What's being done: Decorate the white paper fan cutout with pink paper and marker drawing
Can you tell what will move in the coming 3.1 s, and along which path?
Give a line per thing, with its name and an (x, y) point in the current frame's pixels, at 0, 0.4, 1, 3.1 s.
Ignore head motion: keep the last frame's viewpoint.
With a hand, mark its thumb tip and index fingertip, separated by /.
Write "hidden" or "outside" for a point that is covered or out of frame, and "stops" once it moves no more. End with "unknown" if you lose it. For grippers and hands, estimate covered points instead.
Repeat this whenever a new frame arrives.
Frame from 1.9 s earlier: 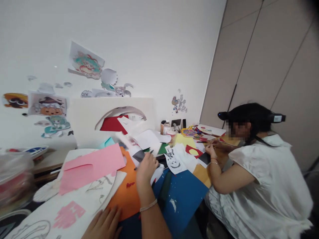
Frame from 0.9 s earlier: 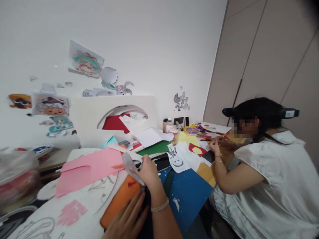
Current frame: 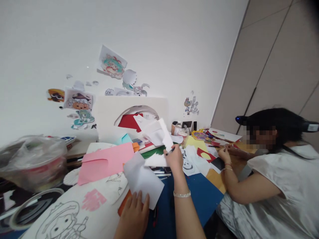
white sheet with black rectangle: (143, 179) (142, 178) (144, 176) (133, 166)
white paper scrap: (162, 143) (151, 141) (155, 146) (155, 146)
black marker pen: (170, 151) (165, 159) (157, 171) (161, 159)
left hand: (141, 208)/(147, 196) (142, 205)/(142, 196) (137, 197)/(144, 190) unknown
right hand: (166, 151)/(171, 147) (158, 137)/(158, 138) (157, 173)/(156, 171) (155, 158)/(155, 159)

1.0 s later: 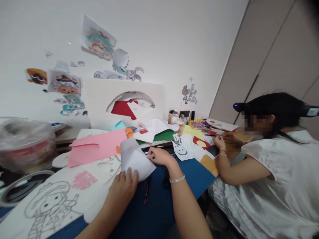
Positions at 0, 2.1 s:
white sheet with black rectangle: (136, 160) (123, 150)
black marker pen: (150, 155) (152, 144)
right hand: (149, 157)/(148, 156) (146, 142)/(146, 143)

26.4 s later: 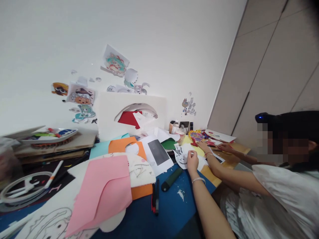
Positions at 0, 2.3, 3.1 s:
right hand: (189, 152)/(189, 152) (124, 150)/(125, 152) (123, 168)/(124, 172)

